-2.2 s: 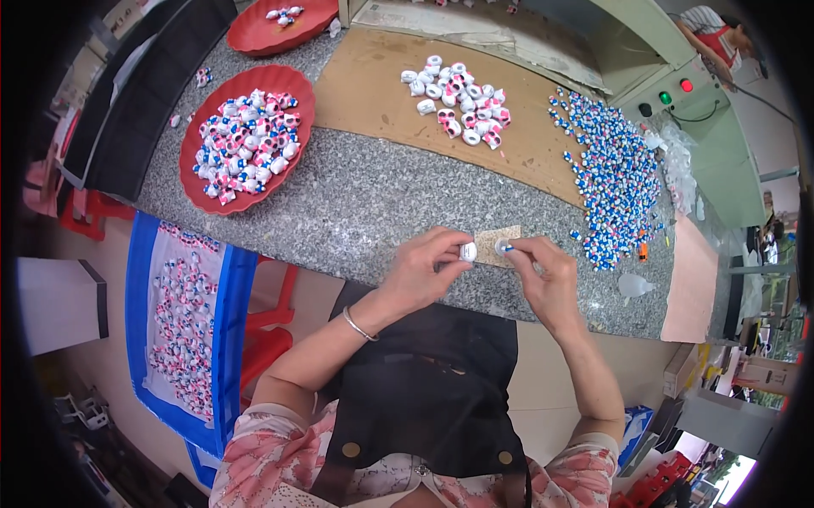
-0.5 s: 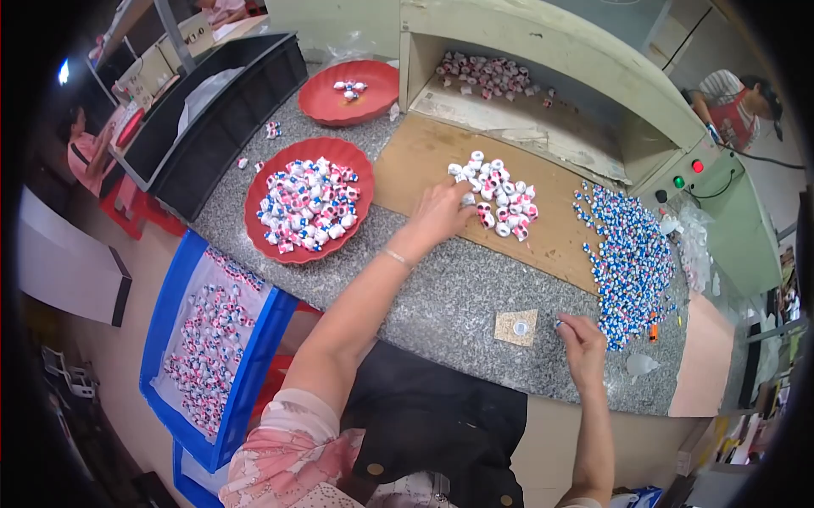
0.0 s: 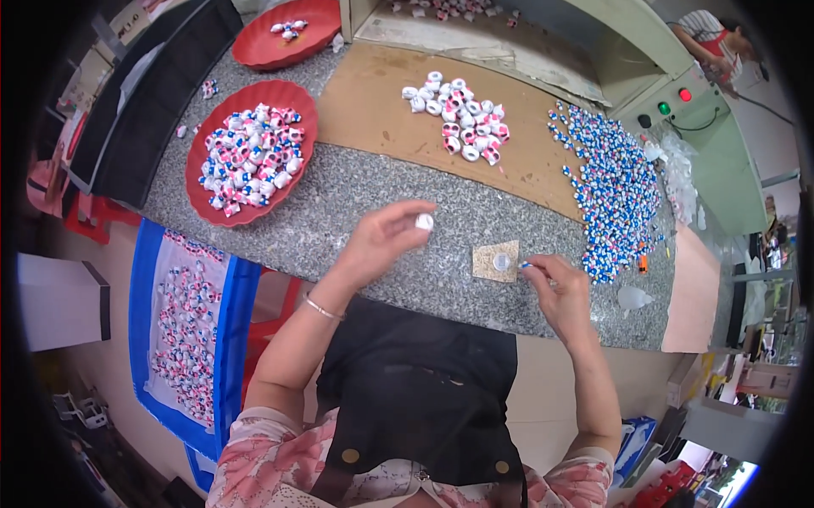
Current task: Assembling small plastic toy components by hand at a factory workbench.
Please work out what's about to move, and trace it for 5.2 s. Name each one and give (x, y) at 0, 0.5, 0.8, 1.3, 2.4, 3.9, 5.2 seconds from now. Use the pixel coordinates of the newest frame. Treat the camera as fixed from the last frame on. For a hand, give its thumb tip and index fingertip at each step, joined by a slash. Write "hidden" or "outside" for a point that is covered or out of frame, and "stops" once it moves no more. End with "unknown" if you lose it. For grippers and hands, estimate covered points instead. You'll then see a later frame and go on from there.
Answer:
white and pink toy body: (424, 222) (445, 263) (466, 269) (485, 295) hidden hidden hidden
small blue toy part: (525, 265) (506, 262) (506, 261) (495, 295) hidden hidden hidden
white and pink toy body: hidden hidden hidden hidden hidden (453, 269) (480, 276)
small blue toy part: hidden hidden hidden hidden hidden (543, 274) (500, 271)
left hand: (426, 233)/(431, 211) (448, 281)/(453, 253) (466, 283)/(471, 260) (480, 300)/(495, 286) (405, 155)/(409, 141) (451, 283)/(463, 259) (477, 289)/(485, 266)
right hand: (527, 270)/(530, 262) (512, 264)/(510, 261) (511, 268)/(511, 263) (500, 297)/(499, 289) (591, 268)/(585, 258) (547, 278)/(547, 276) (505, 275)/(500, 269)

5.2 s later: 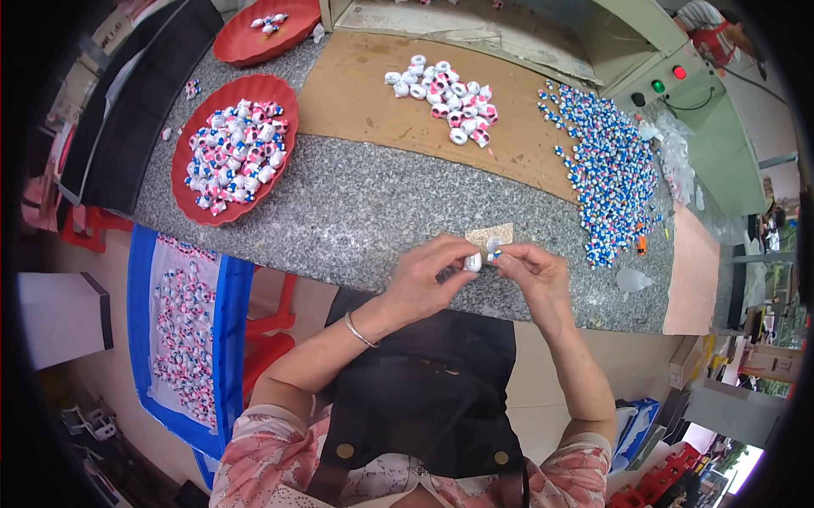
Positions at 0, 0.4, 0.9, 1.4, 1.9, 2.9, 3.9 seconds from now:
white and pink toy body: (473, 262) (480, 285) (344, 188) hidden hidden hidden hidden
small blue toy part: (493, 255) (488, 284) (361, 181) hidden hidden hidden hidden
white and pink toy body: (458, 136) (458, 136) (458, 136) (458, 136) (452, 132) (417, 232) (442, 250)
left hand: (471, 275)/(478, 251) (475, 289)/(494, 281) (348, 196)/(358, 177) (360, 139)/(362, 117) (433, 134)/(441, 120) (388, 231)/(395, 203) (442, 265)/(450, 238)
right hand: (499, 260)/(494, 253) (490, 290)/(488, 281) (565, 251)/(565, 243) (590, 250)/(584, 237) (529, 259)/(533, 255) (523, 253)/(523, 249) (505, 248)/(504, 245)

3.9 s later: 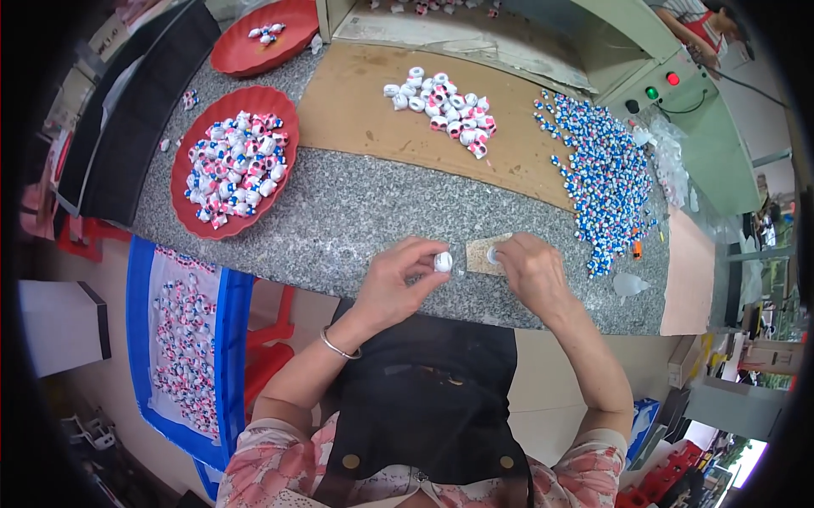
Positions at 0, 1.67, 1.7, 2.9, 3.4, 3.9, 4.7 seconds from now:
translucent glue squeeze bottle: (630, 284) (630, 284) (630, 284) (541, 277) (519, 265) (521, 262) (554, 281)
left hand: (442, 276)/(449, 250) (277, 190)/(276, 165) (259, 184)/(257, 161) (348, 236)/(353, 222) (357, 242)/(359, 234) stops
right hand: (503, 258)/(502, 255) (599, 320)/(608, 316) (608, 323)/(617, 322) (532, 289)/(542, 258) (529, 280)/(529, 253) (530, 280)/(531, 251) (544, 290)/(555, 269)

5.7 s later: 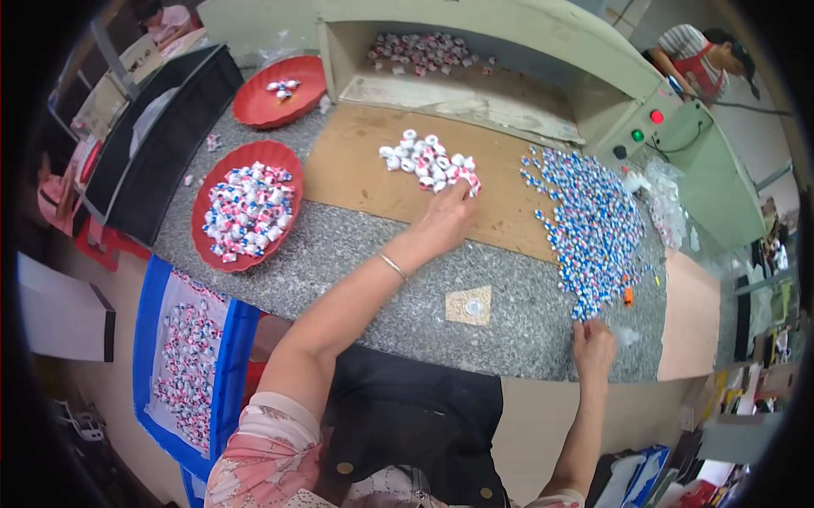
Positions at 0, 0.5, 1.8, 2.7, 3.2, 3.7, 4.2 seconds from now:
white and pink toy body: hidden (441, 211) (410, 305) (456, 334) (376, 273) hidden hidden
small blue toy part: hidden (572, 308) (473, 301) (466, 335) (391, 272) hidden hidden
left hand: (468, 214)/(469, 208) (437, 216)/(447, 203) (411, 320)/(419, 295) (452, 339)/(467, 329) (373, 279)/(381, 268) (340, 205)/(340, 188) (455, 203)/(461, 188)
right hand: (575, 323)/(584, 329) (571, 318)/(575, 310) (488, 307)/(481, 302) (472, 339)/(469, 329) (513, 312)/(514, 300) (562, 296)/(560, 286) (547, 306)/(547, 300)

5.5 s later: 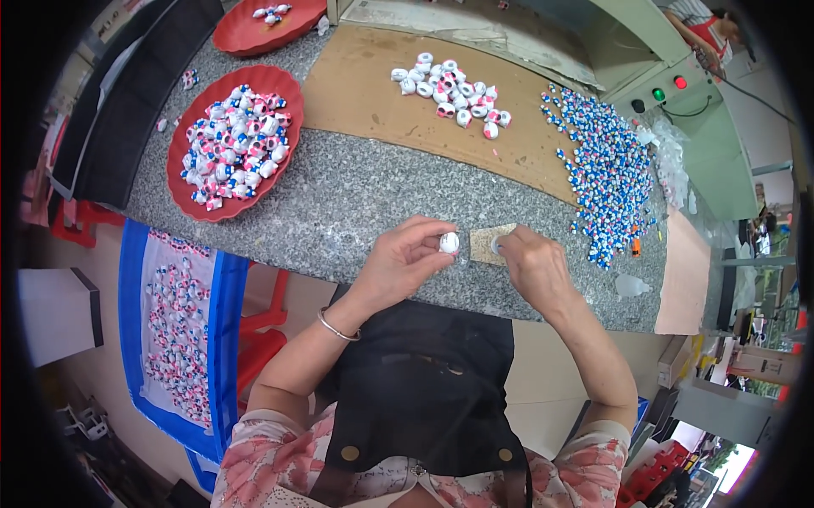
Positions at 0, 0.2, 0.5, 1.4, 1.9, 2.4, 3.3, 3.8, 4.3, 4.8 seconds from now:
white and pink toy body: (449, 243) (454, 245) (480, 251) (417, 215) hidden hidden hidden hidden hidden hidden
small blue toy part: (497, 244) (502, 244) (509, 249) (425, 217) hidden hidden hidden hidden hidden hidden
white and pink toy body: (491, 130) (491, 130) (491, 130) (491, 130) (491, 130) (493, 140) (448, 243) (488, 267) (475, 274) (211, 114)
small blue toy part: hidden hidden hidden hidden (572, 226) (550, 249) (502, 243) (500, 262) (481, 273) hidden
left hand: (448, 259)/(456, 230) (453, 260)/(459, 234) (475, 266)/(482, 242) (402, 222)/(412, 211) (363, 142)/(368, 113) (496, 149)/(497, 136) (448, 261)/(452, 233) (480, 276)/(493, 255) (470, 274)/(483, 270) (232, 131)/(231, 99)
right hand: (507, 249)/(506, 247) (509, 250)/(508, 247) (511, 254)/(509, 246) (521, 257)/(522, 243) (568, 231)/(569, 225) (553, 255)/(556, 246) (515, 252)/(511, 246) (504, 270)/(499, 262) (484, 280)/(483, 268) (573, 192)/(576, 184)

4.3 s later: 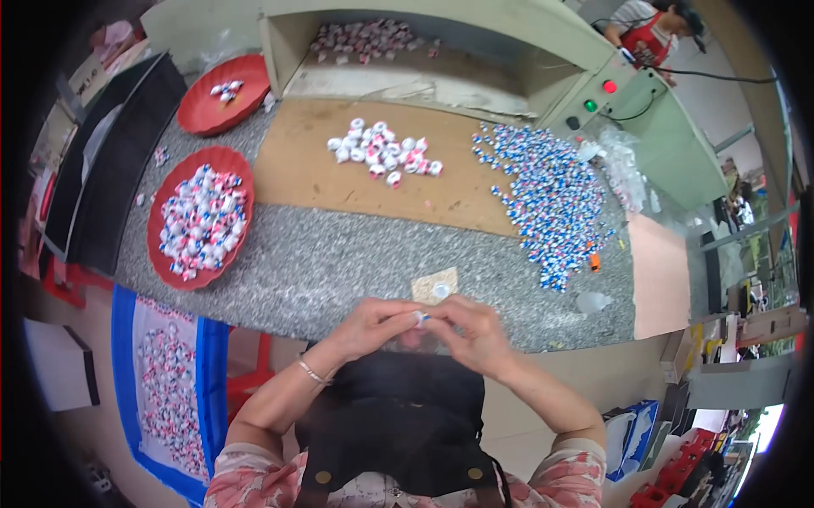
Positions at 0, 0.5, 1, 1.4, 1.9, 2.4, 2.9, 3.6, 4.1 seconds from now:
white and pink toy body: (418, 317) (178, 195) hidden hidden hidden hidden hidden hidden hidden
white and pink toy body: (394, 179) (394, 179) (388, 223) (384, 263) (381, 291) (428, 304) (432, 315) hidden hidden
small blue toy part: hidden (518, 217) (503, 271) (469, 291) (443, 284) (442, 297) (442, 314) hidden hidden
small blue toy part: hidden hidden hidden hidden hidden hidden hidden (517, 213) (493, 287)
left hand: (416, 318)/(430, 313) (198, 208)/(194, 181) (401, 181)/(400, 172) (385, 273)/(395, 247) (387, 305)/(390, 278) (423, 313)/(427, 293) (427, 317)/(442, 310) (218, 200)/(214, 175) (391, 176)/(385, 162)
right hand: (428, 322)/(426, 311) (520, 222)/(521, 214) (507, 275)/(506, 267) (477, 295)/(476, 287) (464, 293)/(455, 289) (448, 302)/(444, 295) (440, 320)/(438, 310) (518, 217)/(514, 208) (505, 299)/(495, 288)

